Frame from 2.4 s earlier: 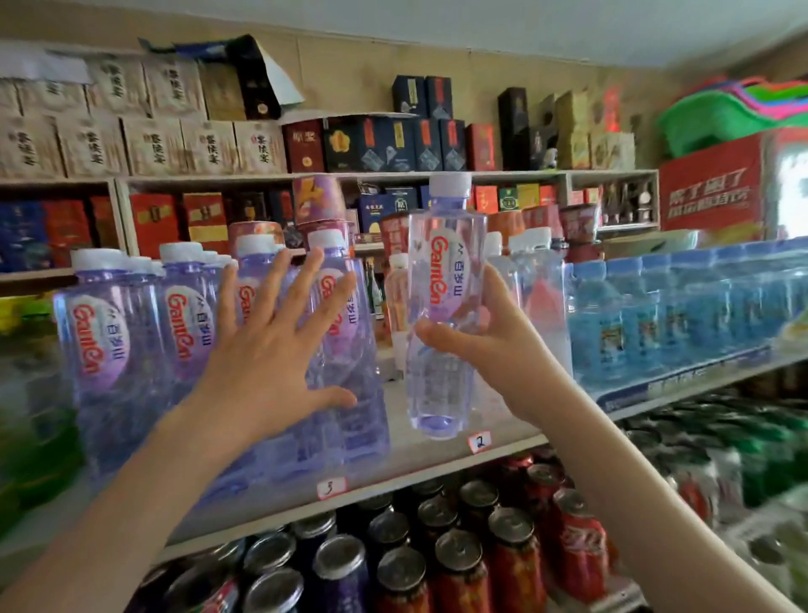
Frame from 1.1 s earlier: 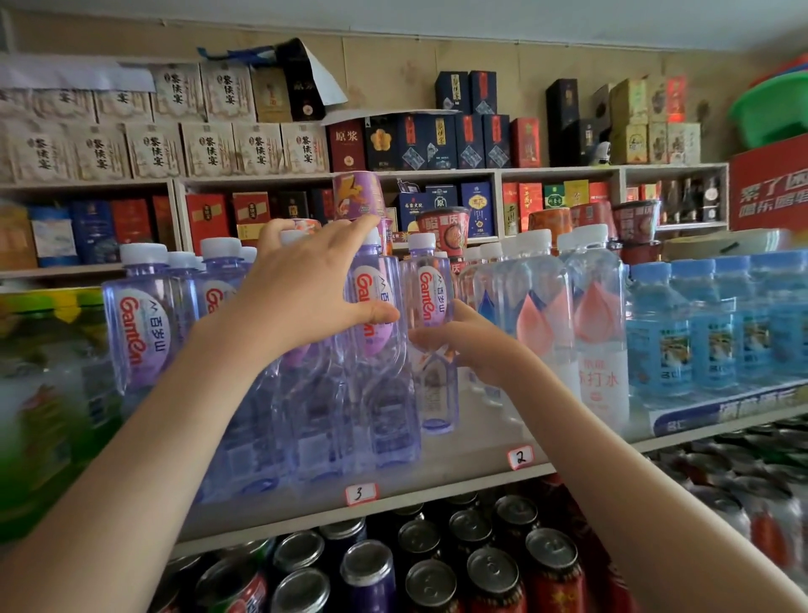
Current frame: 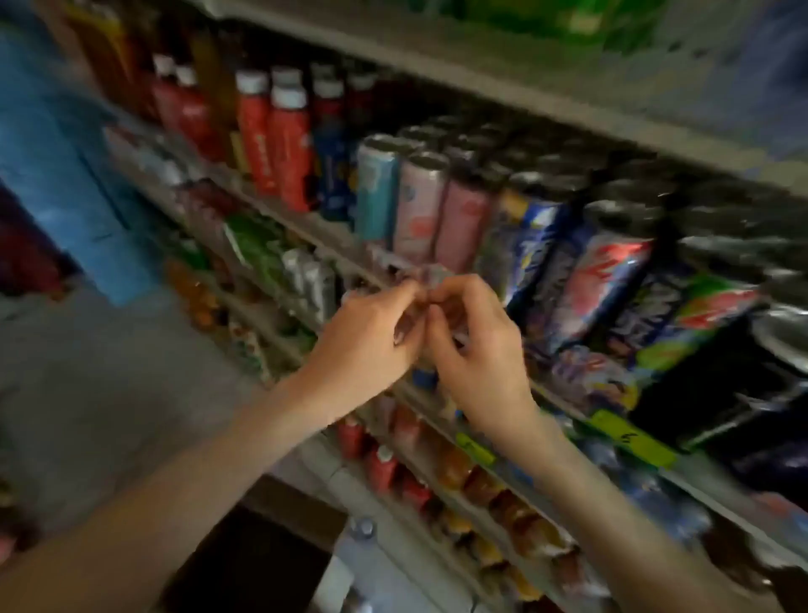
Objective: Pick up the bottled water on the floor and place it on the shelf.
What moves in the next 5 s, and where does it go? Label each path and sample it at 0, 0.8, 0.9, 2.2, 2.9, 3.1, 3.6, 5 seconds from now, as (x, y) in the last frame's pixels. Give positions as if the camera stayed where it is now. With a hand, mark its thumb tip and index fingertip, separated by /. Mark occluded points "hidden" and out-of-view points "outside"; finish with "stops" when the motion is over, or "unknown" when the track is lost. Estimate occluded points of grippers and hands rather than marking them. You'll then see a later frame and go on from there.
clear purple Ganten water bottle: (364, 530) (364, 530) (364, 530) (486, 310) hidden hidden hidden hidden
left hand: (434, 316)/(435, 306) (302, 530)/(304, 530) (303, 539)/(303, 536) (592, 245)/(591, 290) unknown
right hand: (433, 307)/(433, 299) (353, 545)/(362, 528) (357, 537)/(364, 527) (536, 319)/(497, 245) unknown

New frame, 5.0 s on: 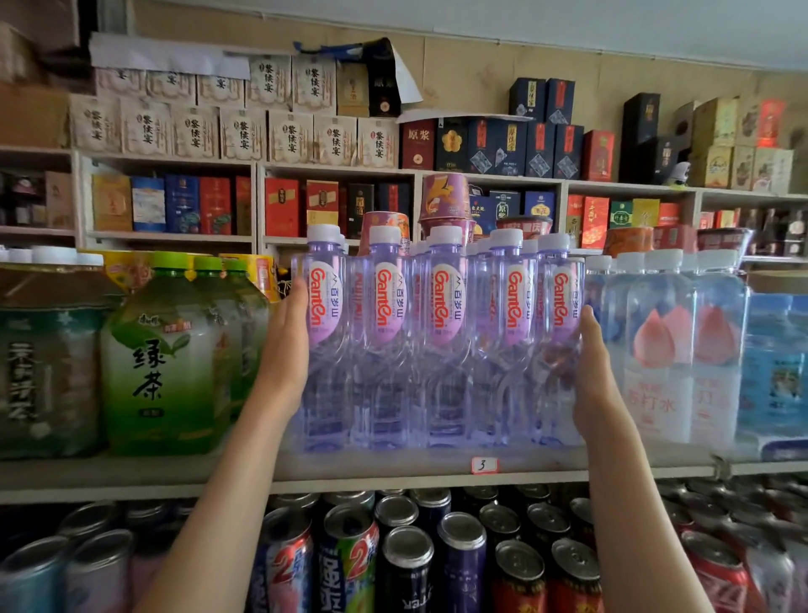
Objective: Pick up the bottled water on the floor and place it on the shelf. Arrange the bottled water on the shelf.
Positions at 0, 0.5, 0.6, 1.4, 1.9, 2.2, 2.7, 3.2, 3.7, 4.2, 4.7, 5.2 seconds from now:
left hand: (301, 274)/(321, 278) (303, 272)/(319, 278) (305, 272)/(321, 278) (377, 238)/(320, 182) (347, 244)/(318, 212) (360, 254)/(302, 214) (359, 265)/(317, 241) (429, 301)/(380, 197) (430, 298)/(380, 198) (520, 291)/(465, 191) (530, 297)/(472, 211) (545, 290)/(518, 235)
right hand: (579, 307)/(546, 317) (588, 306)/(557, 324) (588, 307)/(553, 324) (493, 256)/(520, 217) (489, 270)/(522, 228) (402, 215)/(405, 166) (369, 229)/(384, 250) (436, 226)/(441, 247) (445, 226)/(424, 220) (508, 233)/(514, 258) (503, 232)/(508, 250) (522, 228)/(507, 239)

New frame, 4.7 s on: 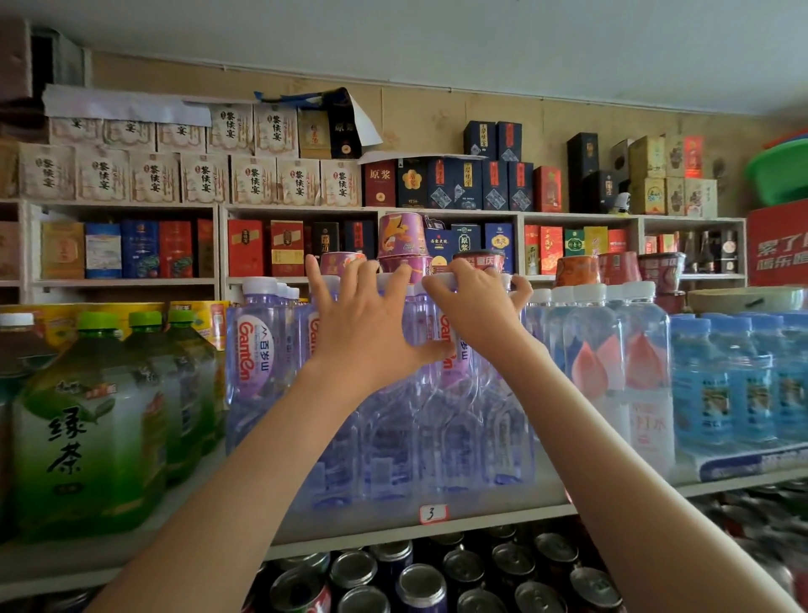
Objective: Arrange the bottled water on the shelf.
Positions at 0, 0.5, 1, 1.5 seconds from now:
left hand: (463, 339)/(408, 257) (478, 331)/(454, 277) (468, 335)/(435, 291) (477, 333)/(434, 293)
right hand: (440, 274)/(447, 291) (461, 269)/(450, 279) (448, 270)/(415, 279) (477, 281)/(485, 264)

